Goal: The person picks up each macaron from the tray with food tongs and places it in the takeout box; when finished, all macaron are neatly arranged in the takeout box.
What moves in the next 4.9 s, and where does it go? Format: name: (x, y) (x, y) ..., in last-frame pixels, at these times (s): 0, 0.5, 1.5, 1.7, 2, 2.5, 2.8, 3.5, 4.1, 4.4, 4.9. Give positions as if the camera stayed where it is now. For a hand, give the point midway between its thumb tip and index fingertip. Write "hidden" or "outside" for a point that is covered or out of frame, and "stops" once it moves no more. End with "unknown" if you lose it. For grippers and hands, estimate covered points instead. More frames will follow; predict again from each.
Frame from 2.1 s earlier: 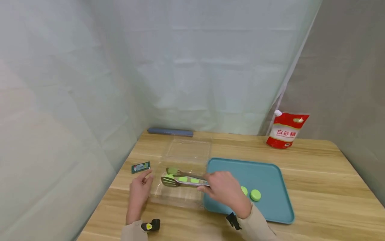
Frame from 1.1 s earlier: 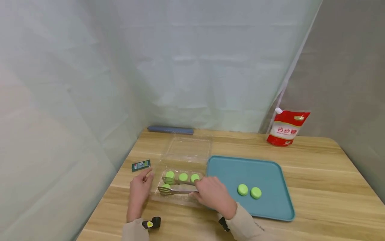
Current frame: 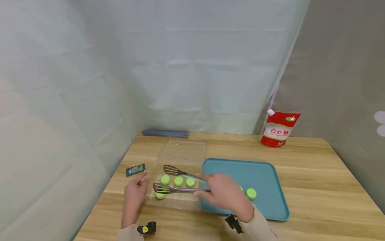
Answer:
metal food tongs: (191, 184) (205, 170) (238, 181) (244, 185) (254, 192) (262, 200) (262, 201) (256, 198) (244, 192) (236, 189) (215, 189)
green macaron: (241, 189) (241, 189) (241, 189) (241, 189) (241, 189) (241, 189) (238, 190) (230, 186) (217, 182) (208, 179) (186, 182)
right hand: (191, 189) (202, 178) (238, 191) (243, 192) (253, 200) (262, 211) (261, 209) (255, 207) (243, 201) (236, 200) (213, 196)

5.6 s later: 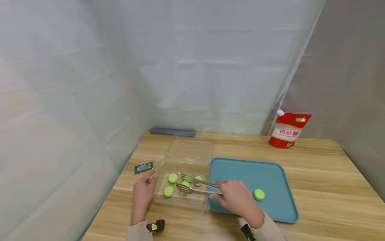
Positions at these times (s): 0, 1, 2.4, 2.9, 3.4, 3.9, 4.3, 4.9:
metal food tongs: (213, 189) (209, 192) (230, 198) (247, 202) (264, 204) (278, 207) (283, 210) (282, 210)
green macaron: (185, 185) (181, 191) stops
right hand: (207, 195) (204, 199) (228, 207) (244, 211) (262, 211) (277, 217) (282, 220) (281, 219)

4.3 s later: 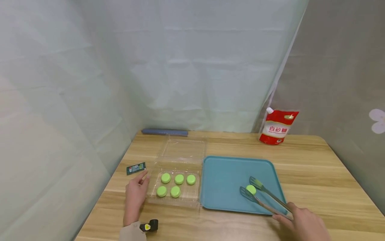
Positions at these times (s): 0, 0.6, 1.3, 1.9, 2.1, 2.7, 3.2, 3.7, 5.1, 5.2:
metal food tongs: (274, 204) (272, 204) (260, 197) (250, 189) (246, 187) (224, 181) (217, 180) (213, 182) (217, 174) (219, 172)
green macaron: (251, 190) (249, 189) (235, 184) (224, 180) (219, 177) (197, 178) (191, 183) (191, 190) stops
right hand: (273, 214) (272, 213) (261, 208) (250, 201) (247, 197) (226, 192) (215, 190) (210, 191) (212, 185) (215, 183)

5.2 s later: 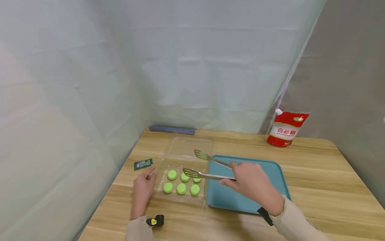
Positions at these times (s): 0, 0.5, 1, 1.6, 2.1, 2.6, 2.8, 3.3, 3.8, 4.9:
metal food tongs: (225, 171) (236, 169) (254, 166) (285, 171) (304, 177) (314, 188) (318, 190) (319, 193) (320, 197) (317, 198)
right hand: (221, 181) (231, 174) (252, 175) (282, 180) (302, 188) (313, 195) (316, 198) (316, 200) (314, 205) (314, 186)

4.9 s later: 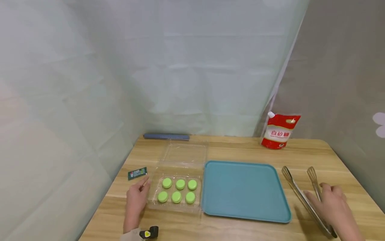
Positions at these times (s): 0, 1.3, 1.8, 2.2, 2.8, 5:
clear plastic hinged takeout box: (180, 177) (180, 177) (180, 177) (180, 177) (182, 177) (175, 186)
right hand: (309, 187) (212, 154) (201, 160) (197, 162) (200, 150) (200, 196)

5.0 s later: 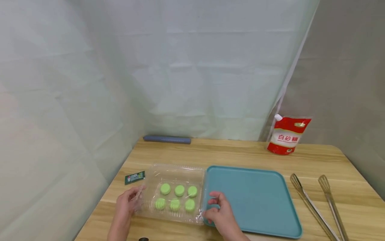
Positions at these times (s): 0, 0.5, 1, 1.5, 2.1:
right hand: (200, 205) (195, 220) (195, 224) (194, 224) (202, 210)

